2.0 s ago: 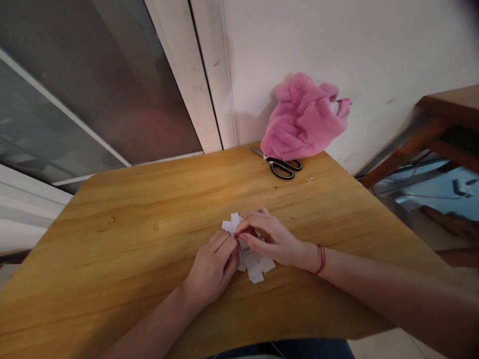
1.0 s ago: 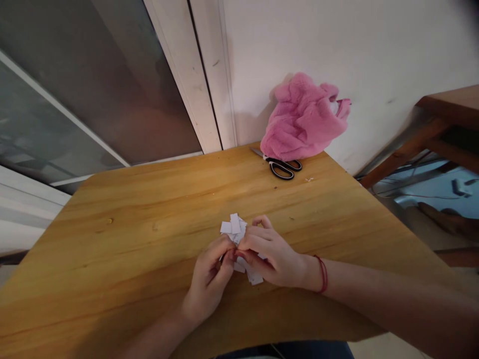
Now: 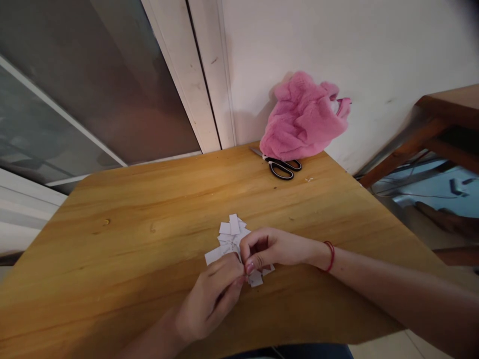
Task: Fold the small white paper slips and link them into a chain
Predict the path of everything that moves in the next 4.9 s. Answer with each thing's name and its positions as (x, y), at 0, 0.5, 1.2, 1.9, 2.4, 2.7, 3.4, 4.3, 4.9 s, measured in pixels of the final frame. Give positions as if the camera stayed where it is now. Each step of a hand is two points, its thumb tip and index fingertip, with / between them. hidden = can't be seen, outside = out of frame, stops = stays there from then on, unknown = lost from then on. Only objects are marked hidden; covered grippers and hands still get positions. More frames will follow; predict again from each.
bunch of small white paper slips: (238, 246) (238, 246) (238, 246) (250, 249) (249, 255) (246, 251) (244, 250) (233, 251) (223, 254)
left hand: (240, 279)/(246, 290) (246, 293)/(255, 310) (185, 213)/(180, 221) (252, 265)/(235, 211) (251, 264)/(240, 219) (242, 247)/(239, 222) (244, 253)/(240, 218) (237, 245)/(234, 215) (214, 231)/(218, 212)
right hand: (245, 271)/(253, 269) (254, 288)/(263, 277) (256, 200)/(265, 218) (246, 216)/(235, 208) (245, 221)/(232, 218) (248, 213)/(239, 216) (257, 202)/(252, 207) (256, 233)/(241, 231) (256, 254)/(239, 263)

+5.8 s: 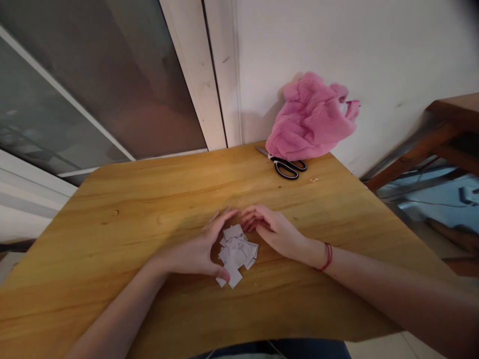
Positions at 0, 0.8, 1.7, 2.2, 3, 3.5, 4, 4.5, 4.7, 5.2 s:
bunch of small white paper slips: (237, 253) (240, 247) (241, 249) (241, 253) (239, 256) (234, 255) (232, 256) (228, 255) (228, 255) (234, 232)
left hand: (228, 273)/(235, 210) (242, 250)/(236, 234) (239, 246)/(242, 247) (239, 258)/(242, 246) (234, 257)/(240, 259) (231, 257)/(238, 260) (226, 258)/(233, 263) (222, 255)/(227, 259) (224, 256)/(225, 254) (239, 239)/(235, 226)
right hand: (256, 226)/(243, 219) (260, 216)/(251, 212) (260, 216)/(251, 214) (260, 217)/(251, 214) (258, 217)/(249, 215) (258, 219)/(248, 218) (259, 219)/(248, 219) (259, 220)/(247, 221) (258, 220)/(247, 221) (244, 234)/(241, 232)

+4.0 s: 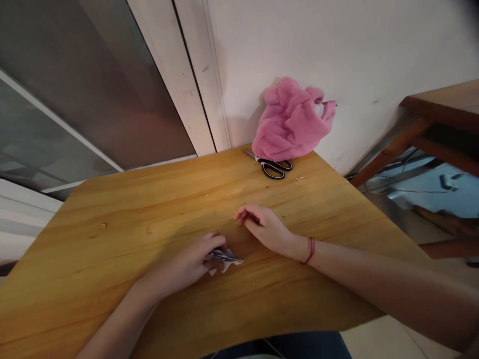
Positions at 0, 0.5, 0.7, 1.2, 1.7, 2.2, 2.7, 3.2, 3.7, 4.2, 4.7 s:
bunch of small white paper slips: (222, 259) (219, 259) (219, 258) (224, 235) (230, 227) (229, 226) (230, 230) (229, 230) (228, 230) (233, 219) (234, 221)
left hand: (217, 262)/(223, 266) (212, 259)/(218, 262) (215, 260)/(216, 258) (229, 241)/(224, 229) (226, 235)/(227, 223) (226, 233)/(226, 220) (229, 237)/(229, 222) (226, 235)/(227, 221) (228, 236)/(230, 222) (227, 240)/(218, 219) (228, 238)/(221, 239)
right hand: (248, 220)/(237, 221) (248, 221)/(236, 223) (247, 221)/(236, 223) (233, 236)/(231, 235) (235, 233)/(234, 230) (236, 230)/(229, 219) (237, 232)/(231, 227) (236, 236)/(227, 226) (233, 230)/(230, 227) (239, 221)/(235, 218) (239, 224)/(235, 220)

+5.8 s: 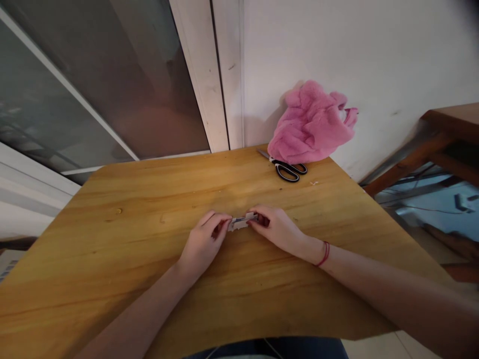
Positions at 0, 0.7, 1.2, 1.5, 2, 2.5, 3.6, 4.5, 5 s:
left hand: (228, 222)/(232, 222) (230, 222)/(236, 216) (230, 224)/(232, 224) (231, 224)/(233, 218) (241, 234)/(248, 209) (238, 234)/(248, 221) (233, 227)/(239, 221) stops

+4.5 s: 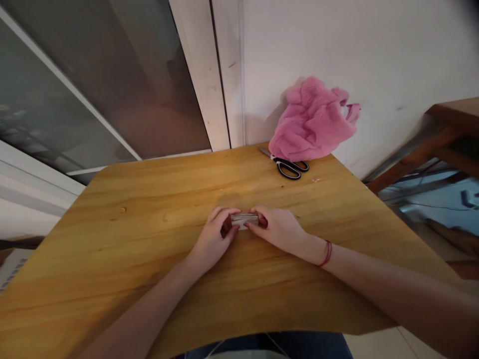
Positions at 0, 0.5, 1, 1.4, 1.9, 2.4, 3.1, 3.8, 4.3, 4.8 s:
bunch of small white paper slips: (244, 219) (243, 221) (241, 221) (241, 220) (242, 221) (240, 220) (240, 211) (235, 214) (227, 183) (229, 176)
left hand: (237, 224)/(241, 214) (237, 225)/(243, 216) (237, 225)/(242, 216) (238, 226)/(242, 215) (238, 226)/(242, 216) (237, 225)/(239, 218) (238, 221)/(242, 200) (239, 214)/(242, 205) (219, 175)/(229, 174) (222, 179)/(223, 174)
right hand: (249, 224)/(251, 220) (250, 225)/(249, 219) (251, 223)/(248, 219) (249, 224)/(251, 222) (249, 221)/(249, 220) (249, 222)/(249, 220) (245, 216)/(242, 219) (240, 215)/(243, 237) (234, 176)/(222, 192) (233, 177)/(224, 180)

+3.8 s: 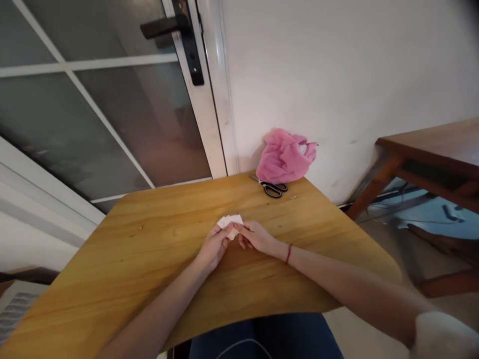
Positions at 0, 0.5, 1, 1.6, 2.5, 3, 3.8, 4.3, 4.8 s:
bunch of small white paper slips: (231, 224) (225, 202) (226, 197) (238, 196) (242, 196) (236, 199) (242, 195) (248, 195) (247, 197)
left hand: (233, 223)/(236, 218) (219, 196)/(226, 195) (221, 199)/(222, 195) (232, 202)/(233, 198) (236, 203)/(235, 199) (232, 201)/(234, 198) (238, 206)/(237, 203) (241, 206)/(242, 203) unknown
right hand: (234, 225)/(238, 244) (229, 196)/(220, 209) (229, 197)/(222, 200) (242, 192)/(236, 197) (248, 189)/(242, 196) (238, 193)/(239, 191) (246, 189)/(242, 195) (251, 188)/(249, 192) (252, 187)/(248, 192)

